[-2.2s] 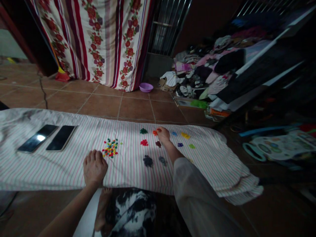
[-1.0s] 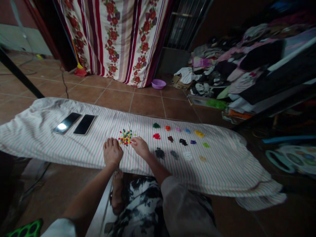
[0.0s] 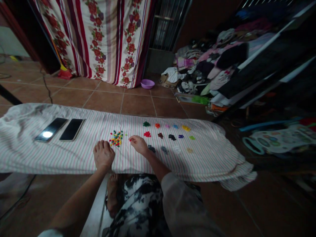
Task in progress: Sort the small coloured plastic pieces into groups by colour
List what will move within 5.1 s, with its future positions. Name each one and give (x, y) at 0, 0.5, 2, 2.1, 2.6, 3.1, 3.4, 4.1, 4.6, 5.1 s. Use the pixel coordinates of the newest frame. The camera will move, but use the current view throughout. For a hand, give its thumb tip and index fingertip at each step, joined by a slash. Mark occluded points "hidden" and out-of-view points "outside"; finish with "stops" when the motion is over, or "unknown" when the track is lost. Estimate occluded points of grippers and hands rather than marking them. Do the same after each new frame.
small red plastic piece: (131, 140) (151, 135) hidden hidden hidden hidden hidden hidden hidden hidden
small red plastic piece: hidden hidden hidden hidden (120, 142) (146, 134) (151, 134) hidden hidden hidden
right hand: (132, 142)/(128, 141) (153, 136)/(151, 134) (121, 144)/(118, 144) (120, 144)/(118, 143) (121, 145)/(119, 143) (148, 135)/(146, 133) (151, 134)/(150, 133) (153, 135)/(149, 133) (124, 143)/(120, 142) (119, 143)/(119, 140)

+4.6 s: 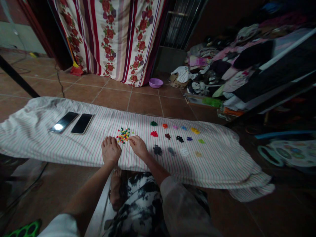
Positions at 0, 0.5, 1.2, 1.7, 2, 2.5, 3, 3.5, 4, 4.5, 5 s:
small red plastic piece: hidden hidden hidden (126, 139) (130, 138) (152, 130) (156, 132) (153, 133) hidden hidden hidden
right hand: (130, 141)/(127, 140) (126, 140)/(126, 138) (127, 140)/(126, 138) (127, 141)/(126, 139) (129, 140)/(129, 139) (152, 132)/(150, 130) (158, 133)/(155, 131) (155, 133)/(152, 132) (156, 134)/(152, 131) (151, 132)/(146, 130) (124, 135)/(122, 134)

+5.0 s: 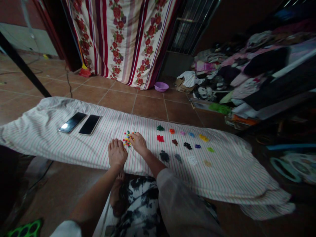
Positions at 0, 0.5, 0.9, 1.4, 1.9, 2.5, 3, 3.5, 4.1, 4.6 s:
small brown plastic piece: hidden hidden hidden (135, 137) (175, 139) (174, 140) hidden hidden hidden hidden
right hand: (130, 139)/(128, 138) (130, 137)/(127, 136) (130, 138)/(127, 137) (136, 139)/(133, 138) (175, 139)/(172, 137) (177, 141)/(172, 138) (177, 142)/(173, 137) (180, 144)/(176, 138) (142, 148)/(137, 146) (130, 143)/(127, 143)

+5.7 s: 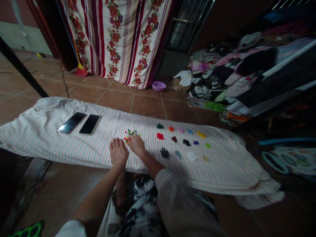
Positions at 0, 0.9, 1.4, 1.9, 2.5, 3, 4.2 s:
small orange plastic piece: hidden (139, 138) (169, 130) (177, 130) (174, 130) hidden hidden
left hand: (123, 145)/(123, 141) (124, 145)/(123, 143) (124, 145)/(123, 143) (124, 146)/(123, 143) (124, 146)/(123, 143) (123, 145)/(122, 142) (128, 154)/(124, 145)
right hand: (129, 141)/(128, 140) (140, 139)/(137, 137) (170, 131)/(167, 129) (176, 131)/(174, 129) (174, 130)/(172, 128) (154, 136)/(150, 133) (141, 151)/(138, 150)

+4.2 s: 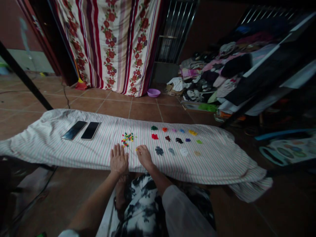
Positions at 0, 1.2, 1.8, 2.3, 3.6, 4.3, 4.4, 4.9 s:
small yellow plastic piece: (137, 149) (139, 150) (141, 150) (140, 151) (149, 139) (193, 134) (197, 135) (197, 135)
left hand: (126, 154)/(122, 147) (122, 149)/(122, 151) (129, 150)/(130, 146) (128, 147)/(131, 145) (129, 147)/(121, 139) (125, 152)/(125, 147) (124, 152)/(124, 149) (122, 157)/(125, 153)
right hand: (138, 151)/(135, 151) (139, 150)/(138, 151) (139, 150)/(138, 150) (139, 151)/(139, 151) (147, 140)/(148, 140) (194, 134)/(192, 133) (199, 135)/(197, 135) (200, 134)/(198, 134)

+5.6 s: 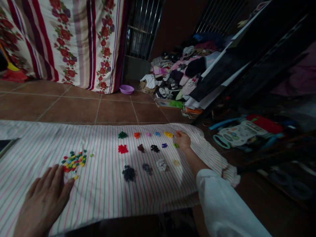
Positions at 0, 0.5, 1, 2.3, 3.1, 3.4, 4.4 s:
small light blue plastic piece: hidden hidden hidden (69, 153) (159, 132) (159, 134) hidden
left hand: (60, 192)/(71, 181) (68, 180)/(65, 167) (62, 181)/(67, 167) (59, 183)/(65, 170) (57, 181)/(61, 174) unknown
right hand: (177, 135)/(174, 132) (145, 132)/(142, 129) (84, 161)/(76, 162) (68, 158)/(66, 154) (160, 133)/(158, 131) (162, 135)/(160, 133) (150, 136)/(148, 134)

